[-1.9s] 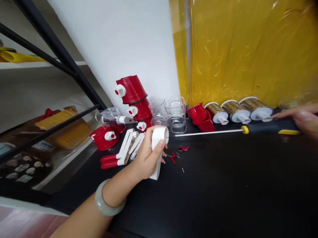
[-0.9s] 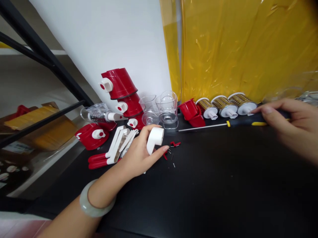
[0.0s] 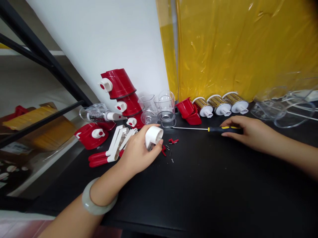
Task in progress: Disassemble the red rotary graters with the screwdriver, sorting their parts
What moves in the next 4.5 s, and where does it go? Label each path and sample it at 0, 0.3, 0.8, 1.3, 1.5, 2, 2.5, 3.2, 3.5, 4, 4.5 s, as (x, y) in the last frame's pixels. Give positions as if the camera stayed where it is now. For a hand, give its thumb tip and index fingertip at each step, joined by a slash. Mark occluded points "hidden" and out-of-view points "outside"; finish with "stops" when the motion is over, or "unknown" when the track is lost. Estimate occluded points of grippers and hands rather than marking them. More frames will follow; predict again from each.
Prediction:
small metal screw: hidden hidden hidden hidden hidden hidden (161, 136) (161, 139) (162, 138) (162, 135) (169, 144)
left hand: (161, 141)/(158, 129) (161, 141)/(157, 128) (156, 142)/(151, 122) (156, 142)/(151, 122) (157, 142)/(152, 123) (157, 141)/(153, 123) (154, 141)/(154, 124) (154, 141)/(155, 124) (154, 142)/(156, 125) (152, 138)/(150, 122) (153, 138)/(151, 122)
right hand: (222, 135)/(222, 129) (221, 134)/(219, 125) (163, 137)/(161, 134) (161, 136)/(161, 135) (161, 136)/(163, 136) (163, 137)/(166, 140) (163, 139)/(166, 140) (165, 140)/(169, 143) (164, 139)/(168, 142) (168, 137)/(172, 142) (170, 139)/(169, 140)

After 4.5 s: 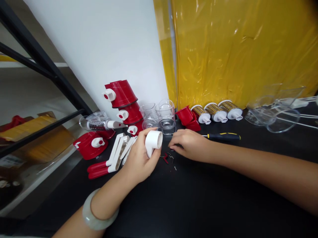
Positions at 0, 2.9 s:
white grater crank handle: (152, 141) (117, 144)
left hand: (157, 146)/(155, 130) (133, 146)/(109, 129)

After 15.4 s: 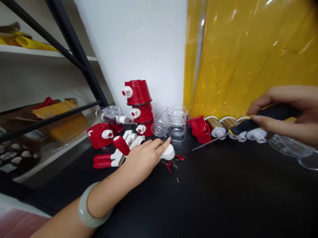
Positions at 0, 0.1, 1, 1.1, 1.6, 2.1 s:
long screwdriver with black and yellow handle: hidden (234, 127) (221, 156) (221, 156) (183, 144) (183, 144)
white grater crank handle: (165, 153) (168, 148) (161, 138) (161, 138) (163, 141) (166, 147)
left hand: (158, 153)/(171, 139) (159, 151)/(172, 138) (162, 147)/(161, 126) (162, 147)/(161, 126) (164, 148)/(163, 129) (166, 154)/(166, 132)

